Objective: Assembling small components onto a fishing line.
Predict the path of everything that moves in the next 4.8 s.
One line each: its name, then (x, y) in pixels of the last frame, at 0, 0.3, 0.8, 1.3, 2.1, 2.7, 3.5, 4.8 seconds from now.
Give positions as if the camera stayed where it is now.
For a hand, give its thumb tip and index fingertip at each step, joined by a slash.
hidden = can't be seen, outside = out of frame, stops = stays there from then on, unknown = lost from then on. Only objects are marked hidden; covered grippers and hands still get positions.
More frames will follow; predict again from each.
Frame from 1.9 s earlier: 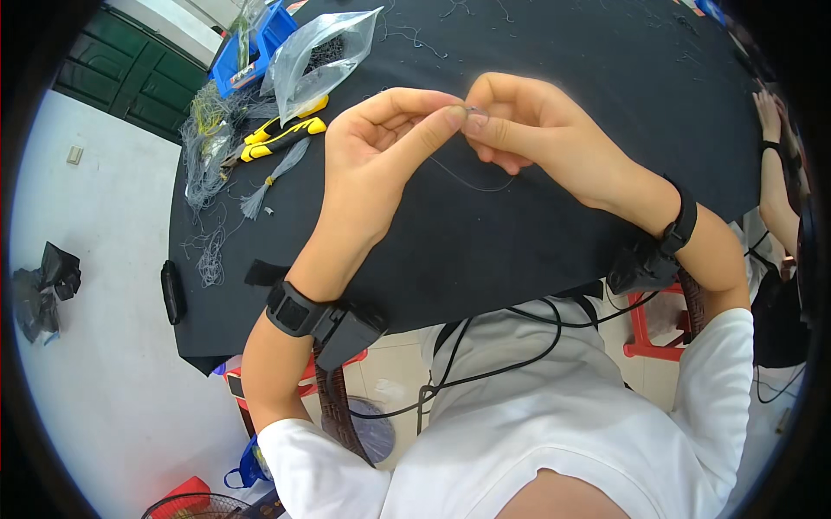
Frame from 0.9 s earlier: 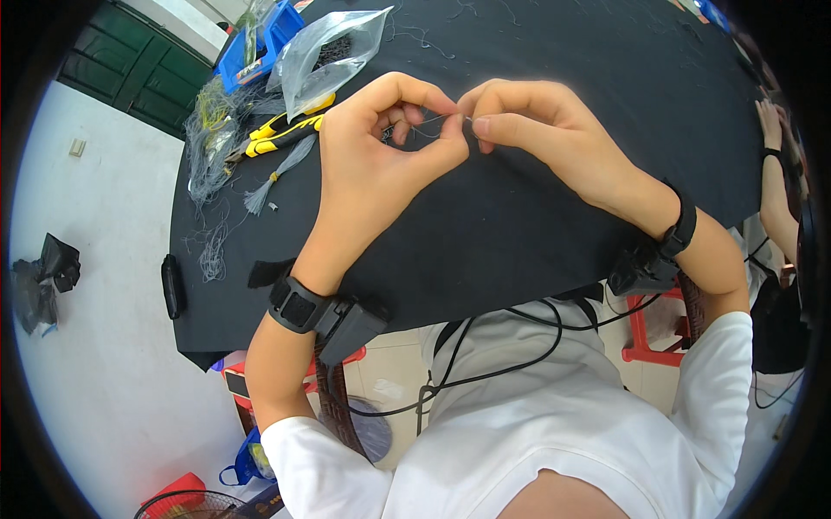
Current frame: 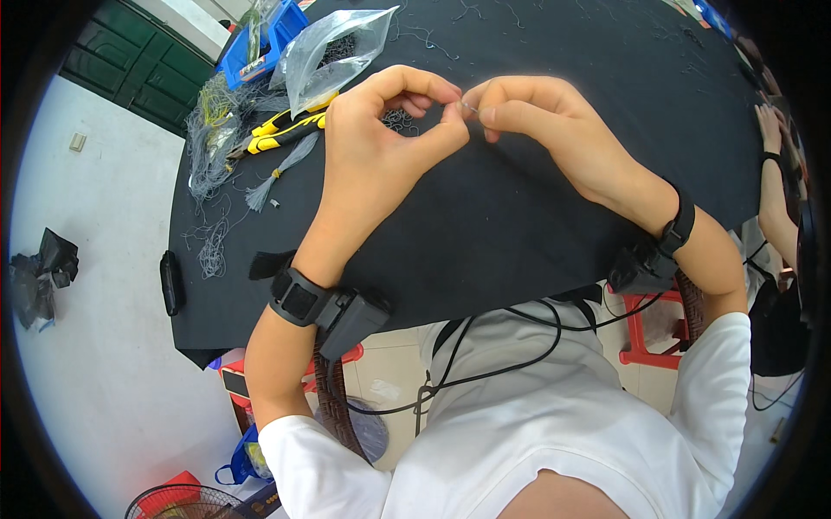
thin gray fishing line with hook: (467, 109) (471, 119) (447, 93) (401, 92) (390, 71) (248, 94) (501, 169) (512, 162)
left hand: (457, 115)/(448, 100) (454, 125)/(455, 109) (424, 92)/(414, 78) (300, 75)/(285, 75) (251, 82)/(238, 89) (240, 86)/(229, 90) (424, 98)/(427, 69) (441, 110)/(450, 88)
right hand: (488, 115)/(489, 140) (487, 122)/(475, 139) (494, 109)/(484, 129) (500, 124)/(480, 138) (531, 94)/(524, 116) (542, 49)/(514, 62) (505, 55)/(495, 77) (487, 106)/(474, 111)

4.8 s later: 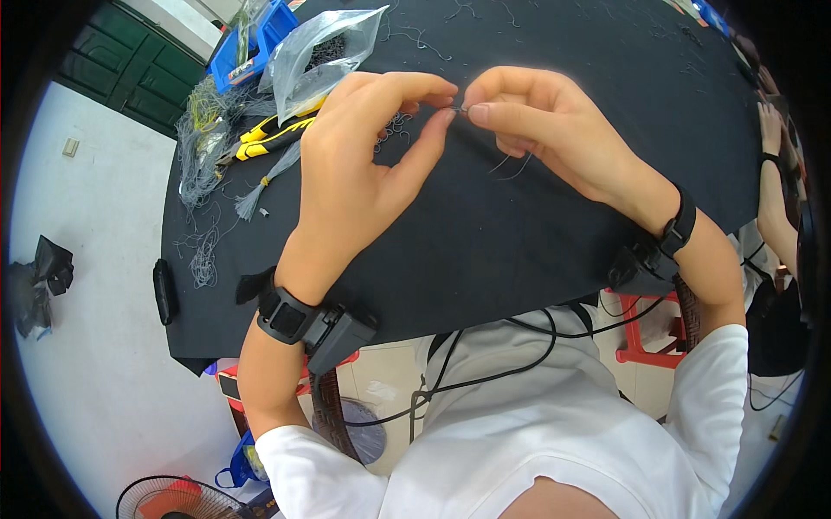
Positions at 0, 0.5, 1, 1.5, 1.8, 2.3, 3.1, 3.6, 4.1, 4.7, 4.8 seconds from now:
thin gray fishing line with hook: (506, 171) (513, 170) (516, 168) (515, 169) (514, 168) (516, 149) (516, 78) outside (682, 35) (681, 77) (677, 76)
left hand: (432, 116)/(441, 93) (446, 116)/(460, 118) (443, 116)/(461, 124) (456, 120)/(462, 134) (458, 134)/(449, 129) (450, 136)/(451, 135) (432, 127)/(440, 140) (456, 152)/(465, 169) (408, 136)/(416, 175) (404, 127)/(408, 149) (407, 132)/(413, 152)
right hand: (481, 113)/(467, 118) (481, 107)/(466, 110) (484, 114)/(464, 109) (484, 110)/(465, 107) (477, 113)/(463, 116) (484, 112)/(492, 125) (608, 44)/(592, 47) outside unknown

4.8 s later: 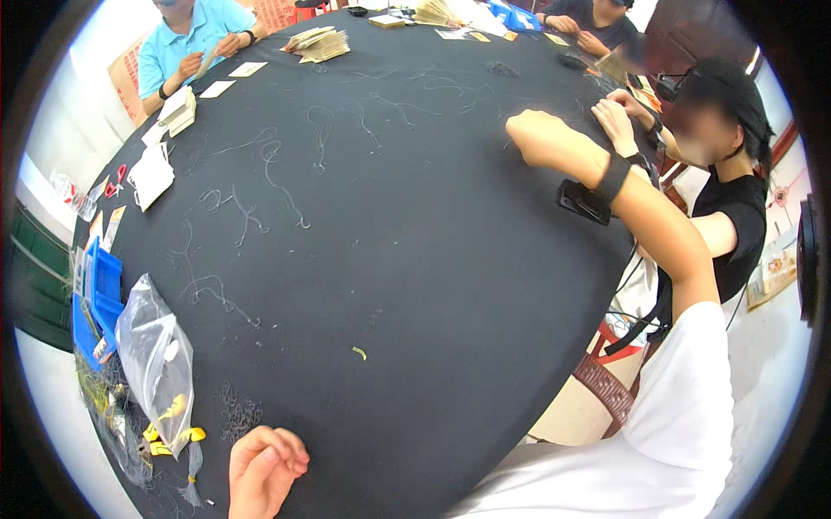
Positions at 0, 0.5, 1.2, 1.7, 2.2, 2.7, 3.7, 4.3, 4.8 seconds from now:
thin gray fishing line with small fitting: hidden hidden hidden (357, 512) (345, 501) (315, 488) stops
small dark metal fishhook: hidden hidden hidden hidden hidden hidden hidden (270, 417) (304, 424)
left hand: (272, 448)/(286, 456) (288, 443)/(304, 446) (217, 490)/(262, 455) (279, 440)/(298, 433) (245, 428)/(262, 426) (265, 428)/(257, 409) (261, 426)/(254, 419) (270, 423)/(258, 421) (294, 436)/(295, 426)
right hand: (532, 151)/(524, 144) (530, 145)/(526, 145) outside (306, 410)/(294, 407) (315, 425)/(302, 419) (320, 416)/(307, 415) (327, 415)/(316, 417) (322, 411)/(317, 415) (316, 430)/(309, 420)

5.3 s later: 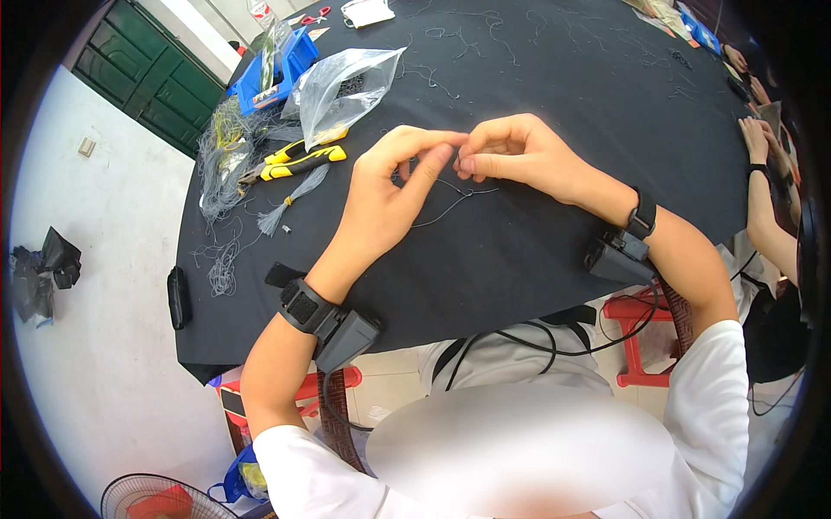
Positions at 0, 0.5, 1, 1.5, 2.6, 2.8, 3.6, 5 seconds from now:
small dark metal fishhook: (458, 163) (463, 149) (464, 144) (465, 147) (463, 153) (460, 158) (458, 180) (462, 169)
left hand: (449, 156)/(459, 144) (448, 193)/(455, 183) (433, 147)/(440, 148) (438, 147)/(450, 151) (447, 161)/(452, 136) (436, 159)/(450, 134) (437, 166)/(459, 146) (464, 178)/(462, 179)
right hand: (470, 165)/(458, 168) (475, 151)/(463, 144) (476, 148)/(461, 139) (477, 147)/(472, 145) (476, 153)/(465, 147) (474, 157)/(463, 150) (469, 181)/(461, 180) (470, 167)/(461, 165)

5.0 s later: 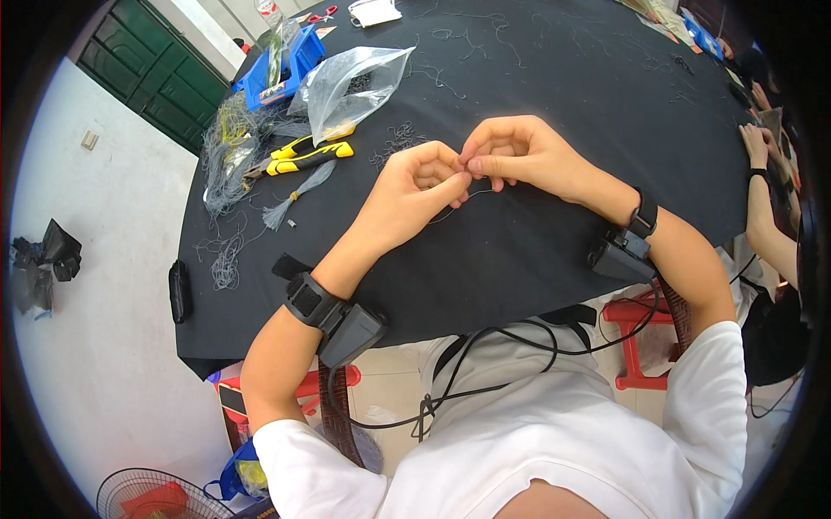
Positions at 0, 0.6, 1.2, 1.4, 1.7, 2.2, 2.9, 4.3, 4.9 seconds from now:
left hand: (470, 176)/(467, 177) (458, 157)/(463, 153) (459, 161)/(467, 151) (457, 165)/(467, 153) (450, 150)/(466, 156) (464, 165)/(463, 165) (460, 166)/(459, 167) (459, 164)/(460, 166) (465, 159)/(465, 155)

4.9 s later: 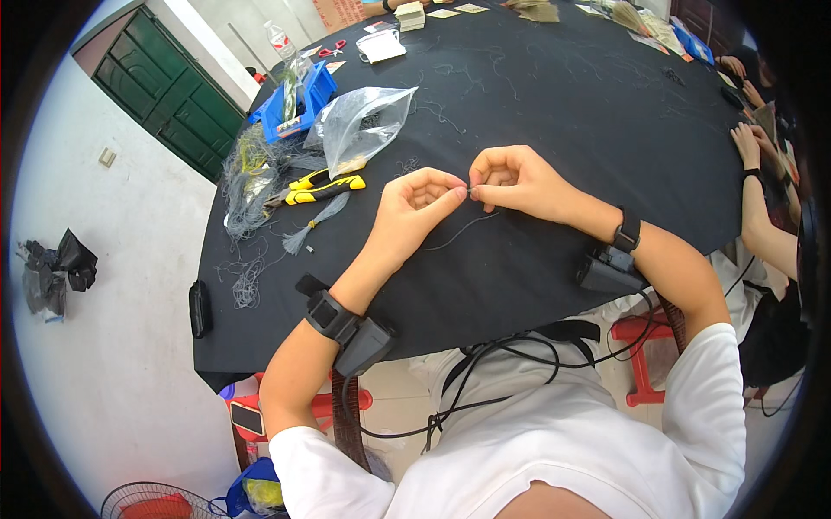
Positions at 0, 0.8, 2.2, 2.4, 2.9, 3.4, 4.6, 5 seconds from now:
thin gray fishing line with small fitting: (449, 241) (449, 239) (454, 237) (452, 238) (449, 239) (455, 237) (480, 222) (483, 219)
left hand: (464, 189)/(464, 185) (458, 190)/(461, 185) (461, 193)/(462, 189) (462, 196)/(462, 191) (462, 196)/(462, 194) (461, 200)/(463, 193) (467, 207)/(465, 197) (472, 207)/(472, 195)
right hand: (476, 194)/(476, 191) (473, 189)/(470, 185) (473, 190)/(472, 188) (472, 190)/(472, 189) (473, 193)/(474, 191) (474, 195)/(476, 190) (459, 204)/(431, 178) (461, 194)/(440, 168)

